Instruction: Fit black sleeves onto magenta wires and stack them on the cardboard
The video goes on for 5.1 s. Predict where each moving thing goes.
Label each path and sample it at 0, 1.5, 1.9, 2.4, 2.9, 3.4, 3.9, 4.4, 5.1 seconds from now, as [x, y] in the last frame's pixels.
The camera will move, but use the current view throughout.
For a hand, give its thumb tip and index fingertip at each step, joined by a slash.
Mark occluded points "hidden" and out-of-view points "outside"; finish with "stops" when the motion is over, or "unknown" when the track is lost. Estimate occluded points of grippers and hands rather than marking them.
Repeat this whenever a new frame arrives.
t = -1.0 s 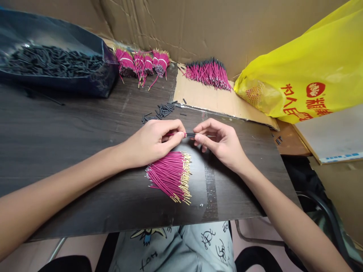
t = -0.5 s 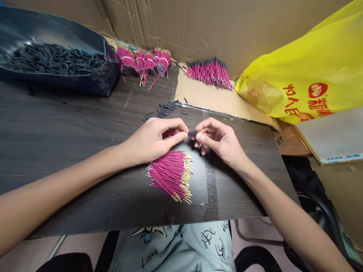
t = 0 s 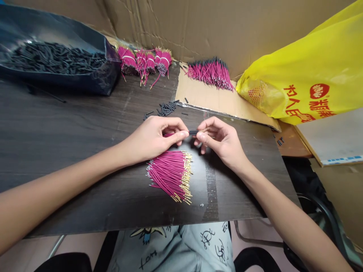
small bunch of magenta wires: [170, 135] [171, 139] [172, 141] [173, 140] [175, 139] [173, 137] [173, 137] [173, 135] [183, 138]
small bunch of black sleeves: [193, 133] [193, 138] [195, 140] [196, 144] [197, 138] [195, 138] [195, 136] [196, 138] [191, 123]
left hand: [189, 137]/[186, 141] [191, 142]/[188, 146] [193, 144]/[189, 149] [196, 147]/[190, 151] [195, 142]/[190, 148] [194, 140]/[191, 145] [194, 141]/[191, 146] [195, 140]/[191, 148] [194, 127]/[193, 137]
right hand: [196, 138]/[201, 132] [197, 141]/[192, 138] [198, 141]/[195, 140] [200, 146]/[197, 142] [205, 136]/[196, 137] [199, 138]/[194, 137] [201, 135]/[194, 136] [201, 134]/[195, 137] [182, 145]/[185, 143]

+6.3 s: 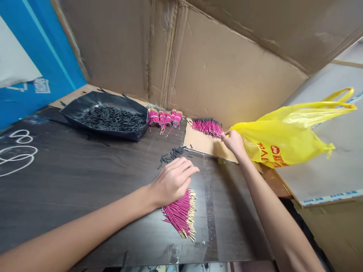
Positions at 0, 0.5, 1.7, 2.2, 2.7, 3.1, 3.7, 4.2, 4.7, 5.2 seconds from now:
small bunch of black sleeves: hidden hidden hidden [189, 148] [186, 148] [191, 164] [191, 165] [192, 165] stops
left hand: [189, 174]/[199, 173] [183, 168]/[189, 167] [174, 152]/[177, 150] [175, 151]/[178, 151] [175, 152]/[178, 153] [188, 163]/[190, 165] [190, 165]/[189, 169] [191, 164]/[188, 168] stops
right hand: [223, 135]/[223, 140] [219, 127]/[221, 127] [195, 146]/[195, 147] [193, 148]/[192, 147] [191, 151]/[189, 149] [194, 163]/[192, 164] [193, 165]/[190, 166] [193, 166]/[187, 165] [190, 166]/[189, 162] [194, 164]/[195, 163]

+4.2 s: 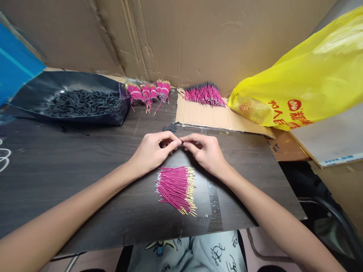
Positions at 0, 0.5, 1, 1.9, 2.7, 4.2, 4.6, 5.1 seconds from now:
small bunch of black sleeves: [182, 143] [179, 141] [182, 141] [187, 145] [191, 141] stops
left hand: [180, 143]/[180, 147] [178, 140]/[177, 145] [180, 139]/[179, 145] [189, 147]/[181, 151] [184, 172]/[180, 175] [185, 169]/[182, 172] [184, 172]/[179, 175] [185, 170]/[180, 172]
right hand: [184, 144]/[177, 144] [178, 145]/[178, 141] [180, 142]/[184, 141] [185, 149]/[188, 146] [193, 144]/[194, 143] stops

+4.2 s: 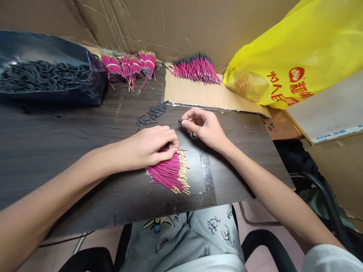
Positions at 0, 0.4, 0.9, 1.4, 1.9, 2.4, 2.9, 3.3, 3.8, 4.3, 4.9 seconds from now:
small bunch of black sleeves: [180, 122] [180, 122] [180, 122] [180, 122] [179, 123] [177, 130] [179, 130] [178, 132] [177, 134] stops
small bunch of magenta wires: hidden hidden [166, 148] [168, 151] [163, 142] [155, 132] stops
left hand: [175, 150]/[172, 153] [174, 153]/[169, 156] [175, 151]/[169, 153] [173, 153]/[172, 156] [173, 145]/[169, 147] [171, 133]/[166, 137] [171, 133]/[167, 137] [171, 135]/[167, 138] [171, 136]/[168, 140] stops
right hand: [181, 124]/[183, 122] [182, 124]/[182, 123] [182, 125]/[183, 123] [181, 125]/[183, 123] [180, 128]/[183, 125] [176, 131]/[181, 128] [181, 133]/[182, 129] [181, 134]/[182, 131] [179, 136]/[180, 133] stops

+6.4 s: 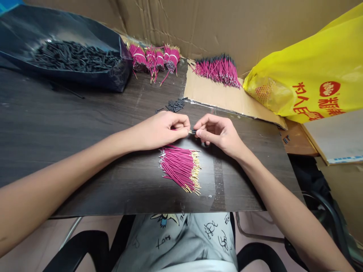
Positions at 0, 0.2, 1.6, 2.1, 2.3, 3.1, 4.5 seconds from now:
small bunch of black sleeves: [193, 132] [193, 132] [195, 129] [196, 127] stops
right hand: [194, 137]/[196, 131] [194, 138]/[196, 130] [197, 129]/[198, 126] [198, 128]/[198, 125] [198, 128]/[199, 125] [195, 132]/[197, 126] [193, 132]/[196, 125]

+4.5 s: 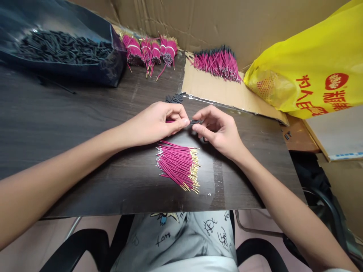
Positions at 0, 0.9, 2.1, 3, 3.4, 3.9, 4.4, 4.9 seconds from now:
small bunch of black sleeves: [196, 122] [195, 122] [194, 121] [192, 123] [194, 127] [194, 141] [195, 126] [194, 122]
small bunch of magenta wires: [171, 122] [171, 119] [170, 121] [172, 122] [173, 127] [177, 135] [173, 125] [172, 123]
left hand: [191, 124]/[184, 128] [191, 123]/[185, 128] [191, 124]/[185, 131] [189, 126]/[182, 132] [189, 129]/[182, 135] [188, 140]/[179, 145] [194, 128]/[184, 135] [194, 128]/[188, 135]
right hand: [191, 129]/[194, 121] [198, 121]/[194, 121] [199, 120]/[197, 118] [195, 126]/[192, 122] [196, 129]/[193, 124] [198, 147]/[197, 138] [197, 139]/[194, 124] [192, 130]/[194, 124]

